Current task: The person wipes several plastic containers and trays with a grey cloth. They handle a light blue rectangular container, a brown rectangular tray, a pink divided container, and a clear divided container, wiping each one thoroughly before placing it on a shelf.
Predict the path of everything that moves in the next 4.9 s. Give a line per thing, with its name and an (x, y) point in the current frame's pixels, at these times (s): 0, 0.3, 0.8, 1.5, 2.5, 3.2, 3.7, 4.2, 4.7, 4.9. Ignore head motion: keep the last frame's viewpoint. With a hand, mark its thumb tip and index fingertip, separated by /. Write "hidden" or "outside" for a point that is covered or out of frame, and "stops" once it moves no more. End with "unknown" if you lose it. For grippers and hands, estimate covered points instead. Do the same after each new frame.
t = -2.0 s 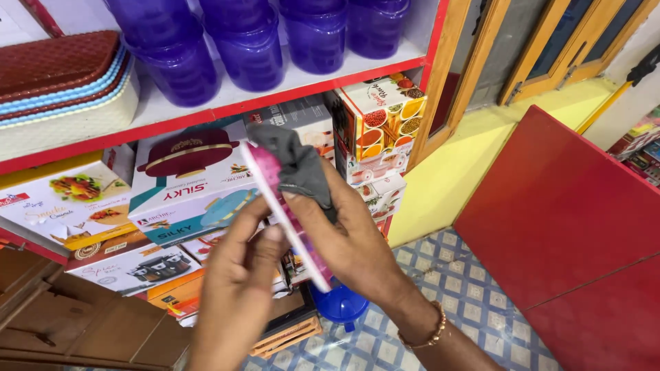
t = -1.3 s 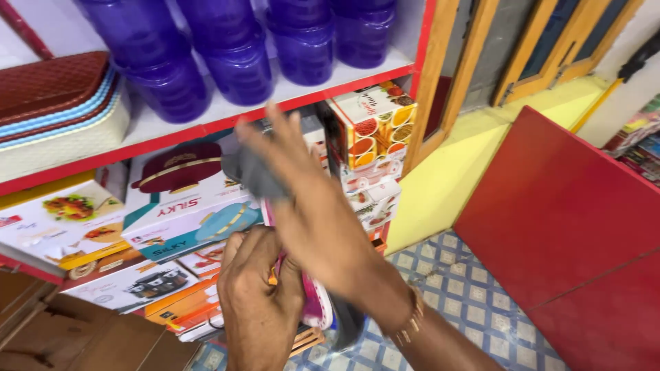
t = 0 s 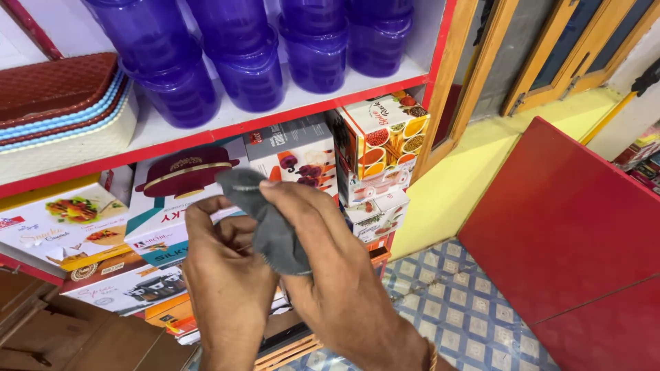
grey cloth: (268, 222) (271, 215) (239, 222) (302, 159) (276, 189) (290, 186) (285, 193) (278, 191) (279, 161) (307, 212)
pink divided container with dotted white rim: (258, 243) (282, 274) (278, 258) (273, 240) (265, 248) (278, 238) (278, 236) (256, 234) (239, 223) (198, 203)
left hand: (270, 235)/(232, 199) (262, 220)/(248, 186) (261, 229)/(256, 222) (233, 221)/(240, 215) (225, 230)/(215, 194) (234, 215)/(225, 186) (228, 214)/(221, 180) (212, 221)/(205, 195) (194, 224)/(181, 192) (150, 226)/(109, 215)
right hand: (278, 253)/(270, 187) (282, 241)/(269, 191) (284, 271)/(228, 188) (316, 197)/(293, 127) (294, 232)/(247, 203) (322, 222)/(291, 184) (336, 223)/(293, 187) (319, 228)/(290, 191) (317, 195)/(287, 146) (323, 224)/(315, 199)

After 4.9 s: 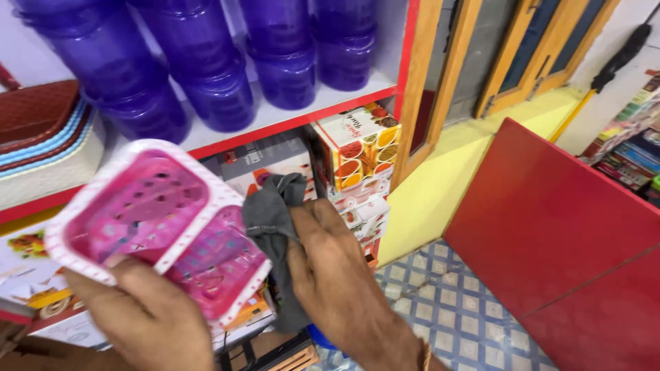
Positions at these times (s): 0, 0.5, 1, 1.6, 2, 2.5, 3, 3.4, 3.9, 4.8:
grey cloth: (276, 232) (255, 231) (252, 263) (273, 263) (203, 240) (235, 214) (254, 177) (235, 212) (212, 202) (87, 216)
pink divided container with dotted white rim: (165, 232) (220, 221) (212, 244) (250, 223) (286, 227) (276, 238) (276, 240) (280, 235) (288, 269) outside
left hand: (114, 260)/(69, 252) (188, 248)/(162, 221) (183, 246)/(169, 224) (228, 248)/(197, 213) (266, 275)/(244, 252) (245, 267)/(231, 238) (225, 241)/(239, 221) (199, 245)/(218, 223) (213, 251)/(235, 237) (6, 325)/outside
right hand: (294, 243)/(284, 218) (272, 271)/(254, 241) (256, 278)/(252, 235) (278, 235)/(294, 224) (253, 289)/(206, 226) (268, 279)/(248, 250) (270, 236)/(249, 201) (236, 279)/(216, 251) (237, 259)/(200, 225) (131, 317)/(92, 290)

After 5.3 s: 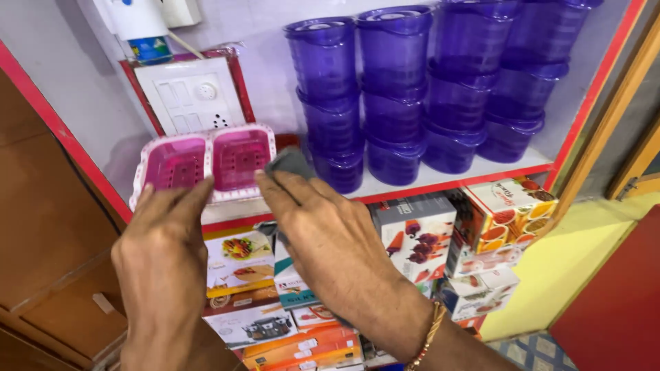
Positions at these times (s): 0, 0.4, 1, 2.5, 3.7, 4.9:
grey cloth: (289, 167) (269, 199) (337, 235) outside outside (545, 293)
pink divided container with dotted white rim: (206, 167) (224, 152) (242, 148) stops
pink divided container with dotted white rim: hidden hidden hidden outside outside (549, 313)
left hand: (185, 222)/(208, 176) (203, 181)/(221, 150) (320, 217)/(301, 165) outside outside (488, 350)/(445, 296)
right hand: (300, 230)/(268, 170) (294, 215)/(273, 158) (339, 184)/(332, 152) outside outside (585, 317)/(563, 275)

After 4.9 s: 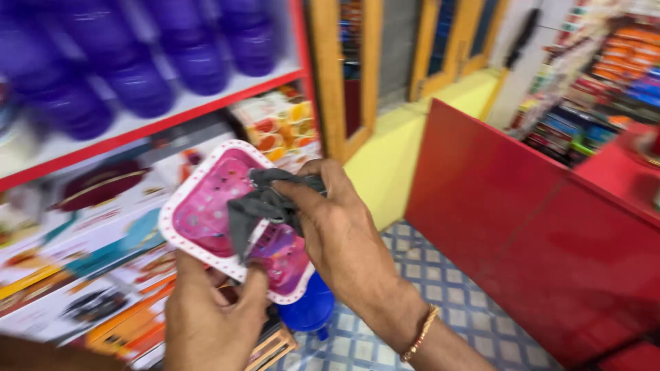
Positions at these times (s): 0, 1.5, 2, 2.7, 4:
grey cloth: (268, 204) outside outside (100, 186) (88, 169)
pink divided container with dotted white rim: (242, 222) (48, 216) outside (50, 258) (24, 258)
left hand: (257, 269)/(218, 235) (90, 277)/(13, 238) (54, 283)/outside (43, 266)/(52, 249) outside/(34, 244)
right hand: (304, 214)/(280, 184) (5, 249)/outside outside (150, 189)/(126, 150) (110, 208)/(66, 183)

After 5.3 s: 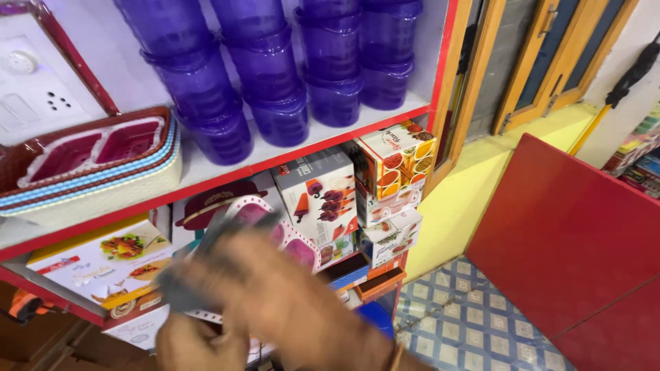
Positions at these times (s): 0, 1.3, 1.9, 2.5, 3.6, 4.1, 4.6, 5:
grey cloth: (201, 270) (284, 192) (279, 210) (256, 241) (223, 234) (215, 264) (233, 239) (222, 231)
pink divided container with dotted white rim: (263, 253) (268, 260) (216, 258) (228, 273) (269, 326) (243, 306) (219, 286) (231, 276)
left hand: (238, 288)/(225, 264) (253, 291)/(252, 262) (200, 297)/(193, 266) (245, 283)/(226, 258) (278, 307)/(261, 290) (243, 288)/(237, 267) (270, 281)/(264, 258) (249, 280)/(239, 258)
right hand: (241, 296)/(198, 252) (306, 255)/(268, 178) (284, 258)/(270, 200) (288, 291)/(246, 219) (251, 260)/(220, 212) (245, 294)/(199, 242) (237, 277)/(221, 219) (262, 275)/(222, 216)

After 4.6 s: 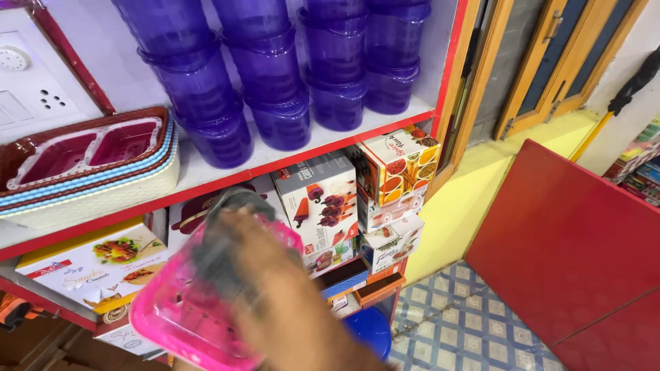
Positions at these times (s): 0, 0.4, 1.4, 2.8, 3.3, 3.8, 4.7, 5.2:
grey cloth: (227, 247) (215, 238) (217, 278) (251, 245) (200, 348) (288, 239) (265, 261) (282, 249)
pink divided container with dotted white rim: (211, 294) (224, 282) hidden (190, 305) (183, 303) (240, 309) (269, 290) (291, 280)
left hand: (265, 288)/(259, 264) (243, 288)/(233, 264) (246, 291)/(236, 273) (199, 299)/(193, 281) (200, 297)/(185, 277) (215, 281)/(220, 277) (235, 285)/(226, 277) (262, 281)/(252, 276)
right hand: (231, 288)/(214, 226) (257, 285)/(215, 223) (255, 303)/(220, 259) (253, 267)/(223, 226) (199, 370)/(191, 293) (280, 256)/(274, 239) (288, 293)/(259, 267) (292, 264)/(278, 241)

